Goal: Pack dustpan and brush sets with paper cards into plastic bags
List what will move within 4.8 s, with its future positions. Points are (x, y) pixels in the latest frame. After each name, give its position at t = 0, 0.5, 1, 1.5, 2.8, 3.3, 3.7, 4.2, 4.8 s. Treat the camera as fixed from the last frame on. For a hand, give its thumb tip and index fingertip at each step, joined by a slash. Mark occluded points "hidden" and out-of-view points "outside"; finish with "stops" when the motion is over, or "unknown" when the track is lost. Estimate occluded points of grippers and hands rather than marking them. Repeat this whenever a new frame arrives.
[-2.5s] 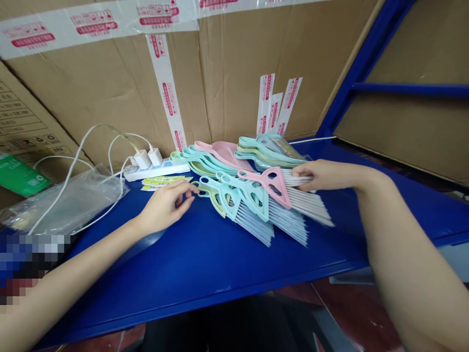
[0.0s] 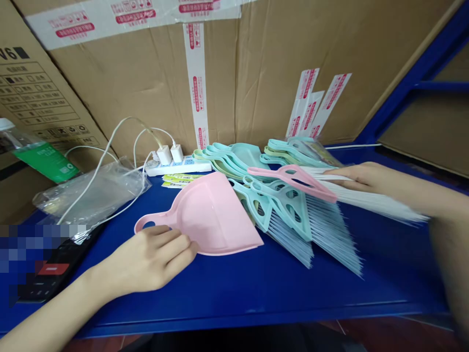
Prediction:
pink dustpan: (207, 216) (209, 252) (196, 285) (184, 283) (189, 279) stops
pink brush with white bristles: (322, 187) (276, 194) (205, 219) (209, 239) (203, 245) stops
left hand: (184, 246)/(193, 253) (185, 289)/(181, 299) (164, 275)/(171, 291) (164, 218)/(159, 227) (181, 234)/(167, 247) stops
right hand: (313, 184)/(305, 194) (298, 189)/(284, 195) (235, 209)/(225, 216) (242, 223)/(233, 233) (232, 221)/(235, 230) (231, 217)/(238, 228) (230, 218)/(235, 227) (234, 220)/(235, 231) (232, 221)/(234, 231)

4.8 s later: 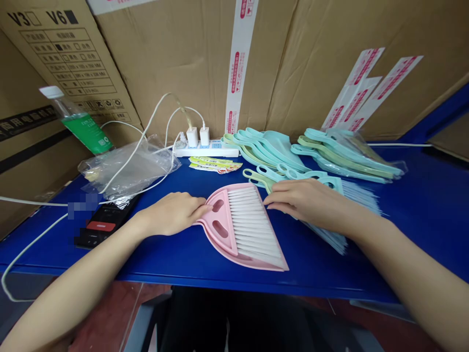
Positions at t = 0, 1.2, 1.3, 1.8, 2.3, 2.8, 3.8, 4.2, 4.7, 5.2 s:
left hand: (213, 208)/(199, 220) (219, 213)/(206, 220) (218, 213)/(207, 220) (219, 213)/(205, 220) (223, 219)/(205, 220) (225, 217)/(205, 220) (223, 217)/(207, 219) (224, 217)/(208, 219) (220, 215)/(207, 218) (220, 216)/(208, 219)
right hand: (267, 202)/(265, 213) (261, 203)/(262, 214) (260, 204)/(262, 214) (260, 207)/(261, 215) (261, 208)/(262, 216) (258, 214)/(261, 214) (257, 212)/(256, 214) (261, 208)/(261, 215) (259, 209)/(259, 215) (260, 216)/(260, 218)

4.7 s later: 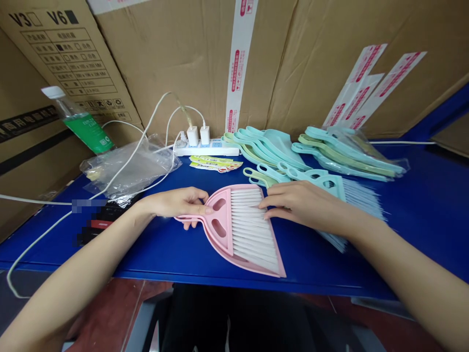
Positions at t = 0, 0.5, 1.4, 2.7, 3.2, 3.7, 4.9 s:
pink dustpan: (227, 246) (228, 247) (227, 249) (227, 247) (227, 247) (227, 248) (220, 239)
right hand: (260, 208)/(259, 213) (260, 214)/(260, 216) (257, 226)/(258, 217) (254, 211)/(256, 221) (258, 207)/(258, 218) (262, 206)/(263, 218) (256, 206)/(258, 218)

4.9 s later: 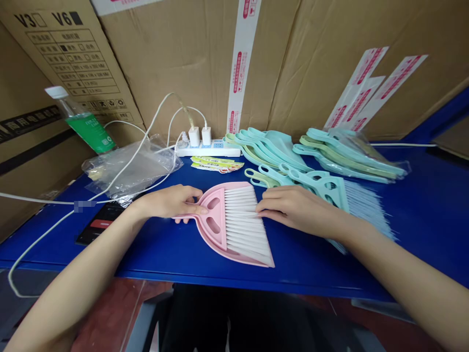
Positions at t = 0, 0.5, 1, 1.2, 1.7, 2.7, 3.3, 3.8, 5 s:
pink dustpan: (221, 240) (217, 240) (208, 239) (201, 204) stops
pink brush with white bristles: (225, 217) (220, 218) (212, 218) (212, 211) (211, 206) stops
yellow-green paper card: hidden hidden hidden hidden (218, 164) (236, 182) (252, 206) (246, 205) (234, 205)
left hand: (216, 214)/(202, 215) (209, 214)/(196, 215) (203, 213)/(206, 196) (234, 249)/(246, 221) (239, 284)/(264, 241) (242, 276)/(264, 242) (245, 279)/(263, 257) (249, 257)/(256, 254) (248, 270)/(259, 255)
right hand: (257, 207)/(259, 219) (254, 211)/(253, 216) (237, 178)/(235, 181) (237, 174)/(233, 171) (237, 164)/(233, 169) (249, 191)/(246, 199) (240, 203)/(234, 204) (239, 218)/(222, 195) (235, 209)/(240, 200)

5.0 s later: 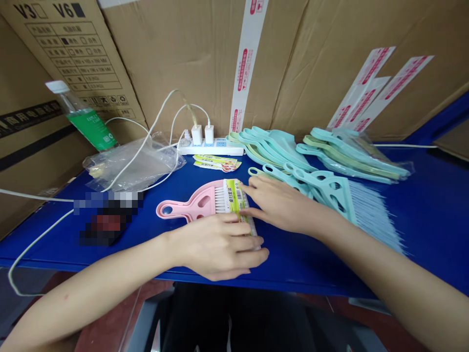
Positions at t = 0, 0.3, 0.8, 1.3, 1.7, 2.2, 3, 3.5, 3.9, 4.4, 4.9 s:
pink dustpan: (207, 205) (207, 205) (214, 235) (215, 236) (220, 234) (221, 234) (223, 232) stops
pink brush with white bristles: (215, 204) (215, 204) (215, 214) (216, 216) (220, 214) (222, 214) (224, 213) stops
left hand: (254, 269)/(264, 254) (253, 265)/(267, 257) (198, 190)/(191, 197) (196, 191)/(191, 194) (202, 187)/(194, 193) (217, 205)/(210, 188) (210, 242)/(228, 183) (211, 241)/(230, 183) (213, 240)/(226, 183) (212, 239)/(225, 181) (212, 238)/(222, 181)
right hand: (239, 208)/(244, 198) (240, 210)/(247, 203) (240, 210)/(251, 206) (240, 207)/(249, 208) (245, 208)/(252, 210) (248, 199)/(255, 200) (251, 197)/(256, 205) (254, 203)/(256, 205) (254, 205)/(254, 204) (255, 204)/(247, 189) (247, 222)/(236, 197)

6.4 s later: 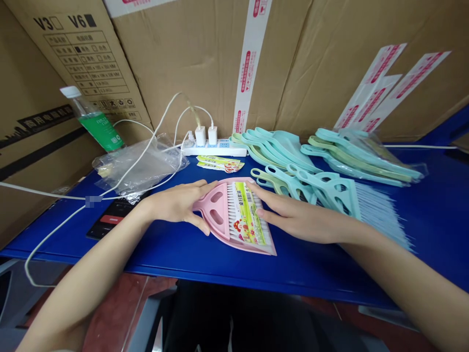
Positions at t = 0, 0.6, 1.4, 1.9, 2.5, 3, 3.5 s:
right hand: (251, 208)/(238, 182) (253, 206)/(235, 182) (255, 201)/(231, 186) (257, 200)/(233, 186) (255, 204)/(235, 189) (257, 199)/(236, 189) (266, 188)/(244, 185)

